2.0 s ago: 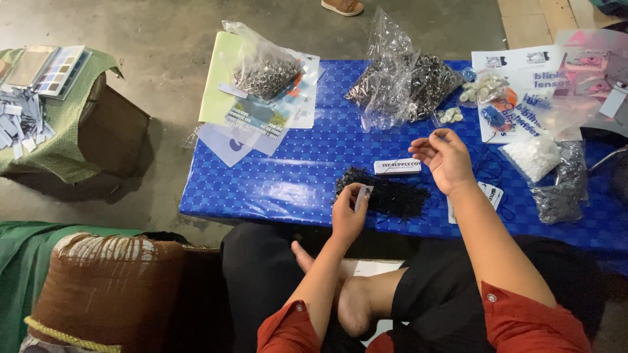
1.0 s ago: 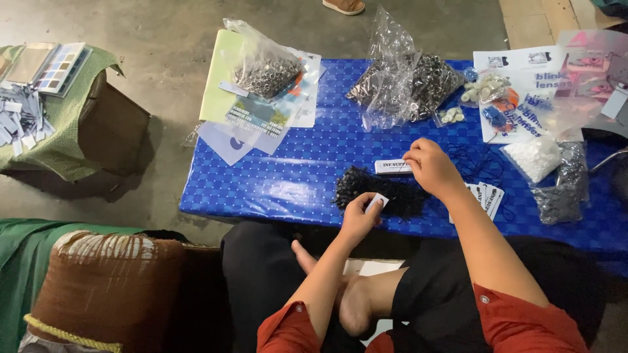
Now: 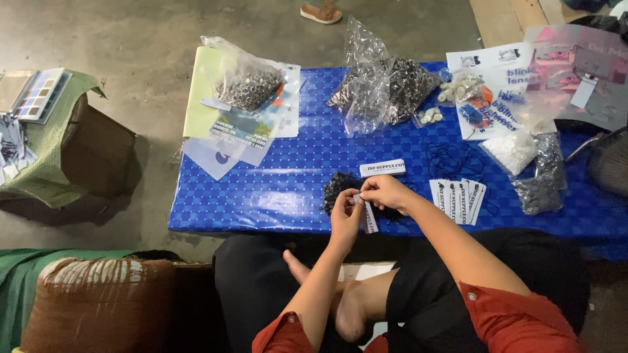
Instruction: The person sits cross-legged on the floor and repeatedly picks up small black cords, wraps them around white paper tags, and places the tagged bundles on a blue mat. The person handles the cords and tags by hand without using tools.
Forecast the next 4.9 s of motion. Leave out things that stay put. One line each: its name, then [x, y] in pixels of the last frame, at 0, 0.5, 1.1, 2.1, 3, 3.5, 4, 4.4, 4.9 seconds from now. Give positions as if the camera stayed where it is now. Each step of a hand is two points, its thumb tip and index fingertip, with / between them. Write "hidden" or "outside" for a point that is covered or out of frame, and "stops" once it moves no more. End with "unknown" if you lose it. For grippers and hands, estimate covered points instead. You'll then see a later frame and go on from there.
white paper tag: [369, 215] [398, 153] [503, 163] [492, 144] [473, 203] stops
thin black cord: [360, 195] [416, 131] [520, 142] [521, 131] [475, 174] hidden hidden hidden hidden
left hand: [360, 200]/[359, 193] [336, 197]/[336, 188] [345, 200]/[345, 189] [344, 200]/[342, 188] [350, 204]/[349, 192] [343, 201]/[341, 189] [339, 202]/[337, 198] stops
right hand: [362, 196]/[362, 197] [413, 139]/[413, 137] [518, 146]/[516, 145] [519, 133]/[521, 131] [474, 179]/[473, 171] [364, 197]/[361, 195] [357, 197]/[355, 195] [347, 205]/[348, 204] [358, 186]/[358, 189]

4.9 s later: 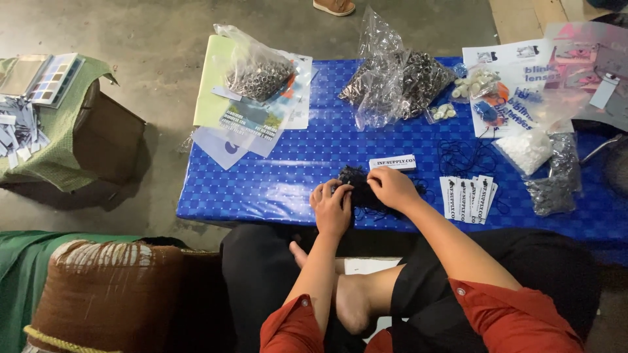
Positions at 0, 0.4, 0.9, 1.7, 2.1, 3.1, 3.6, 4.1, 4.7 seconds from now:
white paper tag: [392, 162] [392, 162] [392, 162] [392, 162] [392, 162] [392, 162] [385, 162] [365, 173] [354, 177]
left hand: [349, 193]/[350, 190] [349, 194]/[346, 192] [348, 195]/[349, 183] [371, 200]/[377, 194] [342, 183]/[350, 180] [357, 188]/[360, 185] [354, 186]/[358, 183] [352, 187]/[360, 190] [346, 187]/[354, 191]
right hand: [369, 180]/[369, 183] [392, 172]/[392, 182] [377, 169]/[373, 166] [381, 165]/[376, 162] [366, 203]/[363, 206] [394, 168]/[390, 159] [391, 168]/[388, 157] [372, 177]/[369, 166] [363, 174]/[359, 171]

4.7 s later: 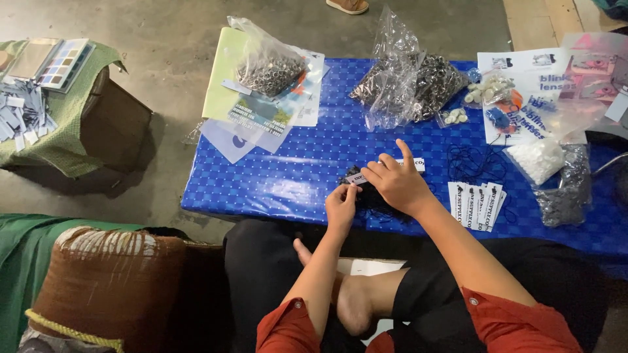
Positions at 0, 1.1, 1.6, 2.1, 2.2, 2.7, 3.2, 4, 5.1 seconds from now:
white paper tag: [362, 177] [367, 180] [384, 175] [405, 172] [406, 172] [412, 182] [410, 184] [429, 203] [493, 207]
thin black cord: [352, 184] [353, 183] [366, 180] [364, 174] [365, 175] [365, 179] [365, 179] [406, 185] [496, 181]
left hand: [353, 187]/[361, 191] [359, 181]/[356, 179] [359, 185]/[354, 185] [338, 179]/[335, 180] [337, 178]/[334, 180] [328, 179]/[325, 182] [326, 178]/[325, 183] [322, 177]/[325, 182] [321, 181]/[331, 184]
right hand: [371, 175]/[368, 172] [367, 183]/[366, 175] [388, 172]/[388, 174] [407, 171]/[397, 166] [409, 171]/[400, 168] [419, 181]/[409, 182] [404, 180]/[397, 183] [411, 196]/[404, 194] [499, 190]/[492, 187]

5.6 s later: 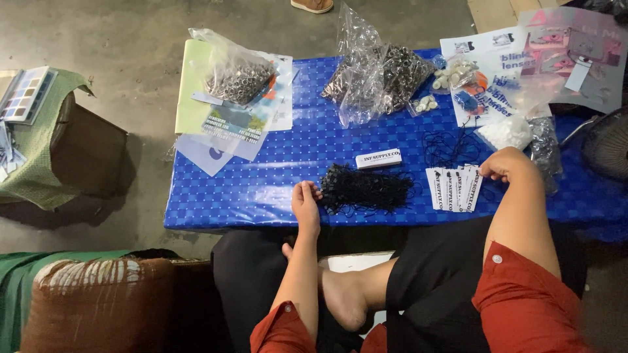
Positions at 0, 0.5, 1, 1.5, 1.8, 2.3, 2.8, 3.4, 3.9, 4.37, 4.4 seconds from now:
white paper tag: [379, 158] [379, 158] [370, 159] [345, 175] [333, 193] [327, 201] [333, 210] [349, 221] [325, 222] [309, 223] [308, 224]
thin black cord: hidden hidden hidden hidden hidden [373, 175] [387, 181] [373, 196] [375, 185] [379, 177] [379, 178]
left hand: [303, 183]/[313, 185] [305, 183]/[315, 187] [303, 184]/[313, 186] [344, 182]/[334, 172] [329, 184]/[327, 176] [328, 188]/[327, 177] [342, 193]/[345, 182] [376, 201]/[377, 197] [360, 192]/[363, 191] [349, 188]/[352, 188] [349, 189]/[352, 188]
right hand: [485, 174]/[485, 176] [462, 145]/[457, 146] [379, 164]/[376, 153] [349, 183]/[347, 170] [370, 176]/[368, 177] [378, 177]/[380, 183] [397, 184]/[388, 183] [380, 197]/[374, 197] [394, 171]/[396, 165] [413, 161]/[417, 156] [412, 162]/[417, 157]

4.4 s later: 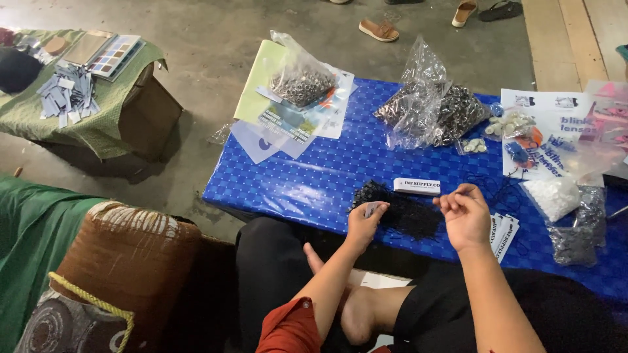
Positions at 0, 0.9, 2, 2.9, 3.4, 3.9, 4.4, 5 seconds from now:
white paper tag: [370, 211] [380, 222] [394, 215] [398, 214] [395, 213] [383, 207] [378, 203] [391, 220]
thin black cord: [417, 202] [402, 210] [402, 209] [405, 207] [403, 207] [406, 202] [415, 197] [432, 204]
left hand: [385, 205]/[388, 205] [379, 215]/[383, 207] [392, 216]/[396, 207] [395, 217]/[401, 206] [390, 213]/[398, 204] [385, 205]/[388, 202] [376, 200]/[381, 200] [396, 221]/[395, 215]
right hand: [454, 195]/[460, 191] [407, 209]/[405, 216] [407, 213]/[402, 218] [408, 212]/[408, 210] [404, 209]/[404, 207] [426, 201]/[425, 200] [465, 191]/[466, 191] [479, 184]/[482, 184]

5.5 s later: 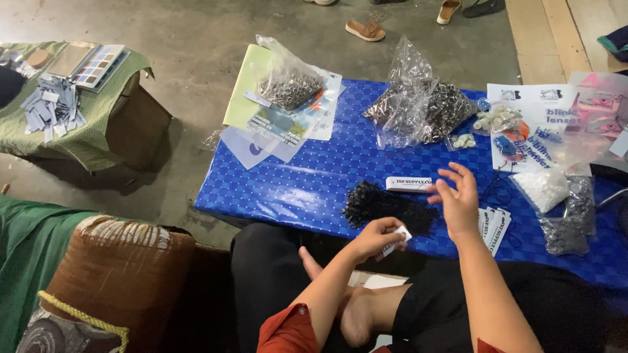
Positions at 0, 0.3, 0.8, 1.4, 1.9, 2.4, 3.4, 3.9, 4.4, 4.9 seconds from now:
white paper tag: [394, 242] [387, 229] [397, 226] [500, 194] [462, 227] [465, 228] hidden hidden hidden hidden
white paper tag: [409, 182] [409, 182] [409, 182] [409, 182] [409, 182] [409, 182] [410, 184] [363, 198] [359, 216] [365, 214]
thin black cord: [422, 213] [399, 215] [404, 213] [524, 182] [465, 199] [466, 197] hidden hidden hidden hidden
thin black cord: hidden hidden hidden hidden hidden hidden hidden hidden [396, 207] [387, 196]
left hand: [404, 236]/[409, 232] [392, 220]/[395, 214] [403, 228]/[398, 208] [394, 224]/[391, 207] [389, 225]/[388, 208] [387, 224]/[387, 208] [370, 212]/[375, 205] [356, 198]/[355, 191] [356, 211]/[355, 193] [378, 209]/[372, 193]
right hand: [441, 180]/[452, 166] [399, 210]/[397, 220] [404, 217]/[403, 213] [523, 183]/[523, 181] [465, 211]/[463, 208] [462, 209]/[464, 203] [431, 190]/[430, 177] [382, 207]/[379, 193] [398, 209]/[398, 209] [398, 196]/[393, 195]

